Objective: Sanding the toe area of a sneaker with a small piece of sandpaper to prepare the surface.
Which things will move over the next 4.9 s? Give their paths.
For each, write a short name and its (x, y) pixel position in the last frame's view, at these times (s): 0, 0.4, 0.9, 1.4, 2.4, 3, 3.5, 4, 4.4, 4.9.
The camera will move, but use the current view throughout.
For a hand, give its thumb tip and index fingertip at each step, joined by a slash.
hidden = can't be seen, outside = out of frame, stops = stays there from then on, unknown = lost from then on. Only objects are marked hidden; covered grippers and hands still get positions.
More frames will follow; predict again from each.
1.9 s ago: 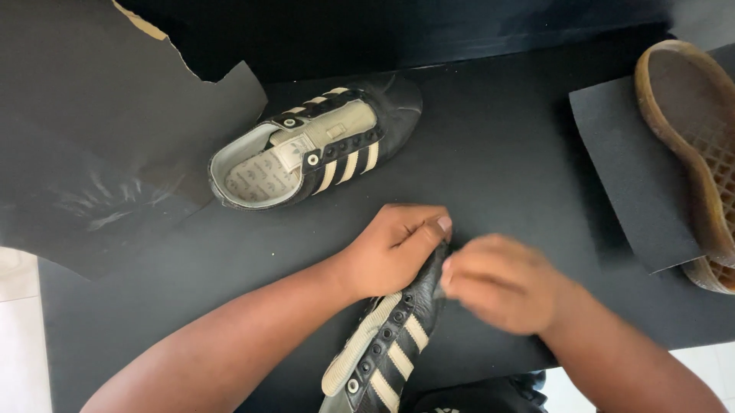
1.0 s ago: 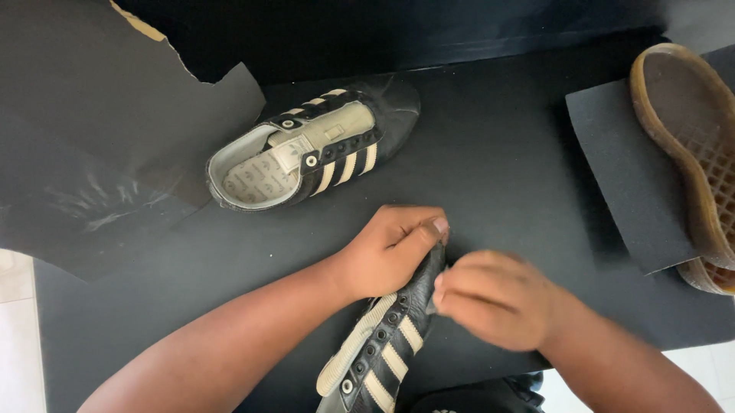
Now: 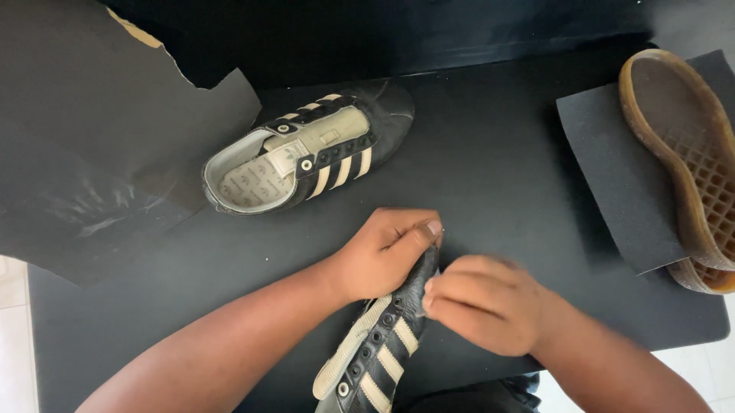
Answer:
small piece of sandpaper: (428, 297) (428, 294) (464, 261) (461, 249) (444, 252) (445, 255) (439, 264) stops
left hand: (434, 222)/(420, 256) (436, 220)/(422, 257) (431, 216)/(428, 259) (427, 217)/(431, 255) (426, 219)/(436, 248) (426, 219)/(435, 253) (434, 220)/(405, 250) (429, 219)/(417, 258) (433, 220)/(417, 259) (435, 220)/(406, 249)
right hand: (434, 299)/(428, 300) (437, 286)/(431, 286) (471, 263)/(467, 266) (471, 253)/(463, 248) (450, 263)/(460, 248) (435, 296)/(451, 262) (439, 289)/(442, 258) (453, 259)/(438, 261) (446, 265)/(432, 267) (441, 265)/(437, 265)

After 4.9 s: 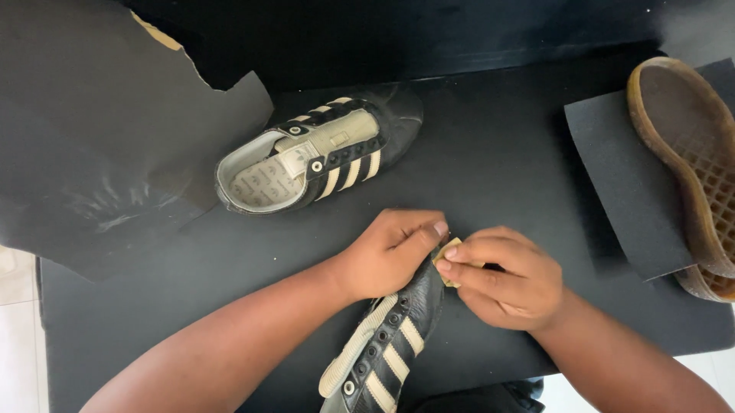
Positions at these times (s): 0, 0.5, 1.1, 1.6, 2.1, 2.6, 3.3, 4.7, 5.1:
small piece of sandpaper: (447, 260) (446, 277) (446, 281) (443, 286) (446, 274) (441, 298) (442, 299) (459, 284) (444, 279)
left hand: (442, 223)/(414, 251) (441, 225)/(423, 256) (436, 223)/(438, 255) (441, 220)/(434, 261) (436, 221)/(445, 253) (444, 226)/(417, 252) (442, 225)/(421, 254) (439, 223)/(427, 258) (433, 223)/(455, 239)
right hand: (447, 267)/(444, 267) (444, 294)/(445, 297) (457, 285)/(443, 279) (452, 305)/(447, 296) (454, 291)/(450, 284) (447, 317)/(444, 304) (440, 312)/(442, 310) (455, 310)/(442, 288) (451, 296)/(440, 278)

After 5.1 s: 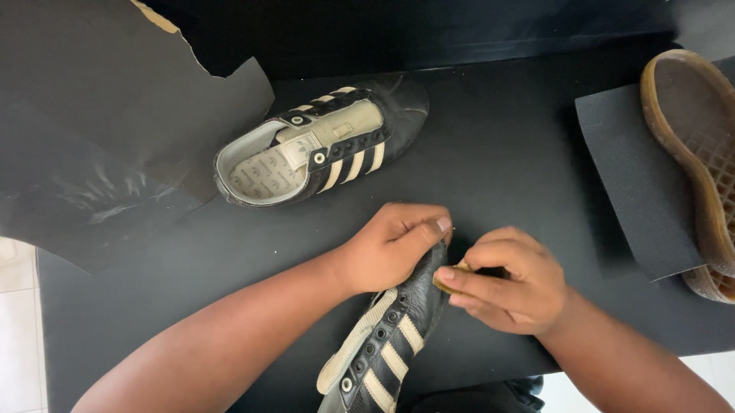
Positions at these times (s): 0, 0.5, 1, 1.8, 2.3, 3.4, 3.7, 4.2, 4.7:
small piece of sandpaper: (449, 278) (450, 269) (463, 266) (454, 264) (445, 278) (448, 279) (445, 286) (450, 269) (442, 293)
left hand: (439, 219)/(460, 236) (440, 220)/(461, 232) (442, 226)/(464, 242) (448, 225)/(441, 259) (446, 225)/(432, 258) (445, 221)/(458, 250) (443, 221)/(461, 248) (446, 223)/(432, 256) (444, 225)/(428, 259)
right hand: (455, 295)/(444, 276) (459, 272)/(453, 268) (480, 262)/(471, 266) (463, 279)/(453, 272) (449, 293)/(441, 282) (452, 282)/(440, 287) (447, 286)/(435, 297) (462, 263)/(457, 261) (446, 301)/(438, 304)

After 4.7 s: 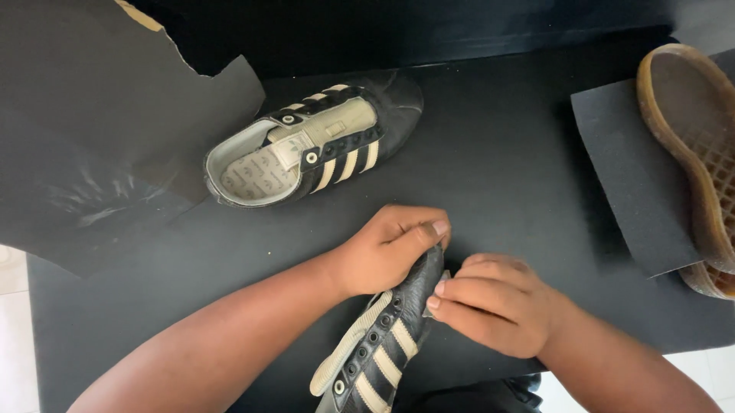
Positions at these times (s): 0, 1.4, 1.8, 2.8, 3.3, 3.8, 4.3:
small piece of sandpaper: (438, 293) (441, 283) (444, 279) (440, 279) (435, 290) (439, 281) (435, 288)
left hand: (439, 224)/(423, 258) (434, 219)/(458, 235) (441, 219)/(431, 254) (432, 216)/(458, 228) (436, 217)/(464, 226) (440, 219)/(430, 254) (437, 220)/(434, 253)
right hand: (441, 300)/(434, 304) (443, 290)/(439, 294) (447, 284)/(443, 279) (445, 276)/(439, 283) (439, 285)/(435, 292) (440, 277)/(440, 277) (435, 285)/(436, 285)

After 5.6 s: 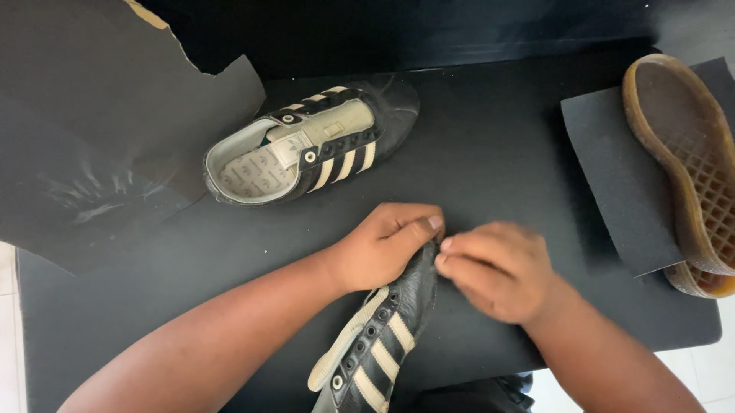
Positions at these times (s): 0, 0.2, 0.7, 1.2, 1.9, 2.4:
small piece of sandpaper: (438, 257) (434, 273) (437, 261) (431, 282) (432, 282) (435, 272)
left hand: (432, 221)/(457, 231) (432, 219)/(457, 227) (433, 217)/(456, 236) (436, 218)/(450, 247) (433, 219)/(457, 234) (431, 218)/(457, 226)
right hand: (449, 266)/(440, 264) (436, 274)/(433, 275) (444, 269)/(437, 270) (439, 279)/(432, 283) (437, 277)/(431, 283) (443, 262)/(439, 263)

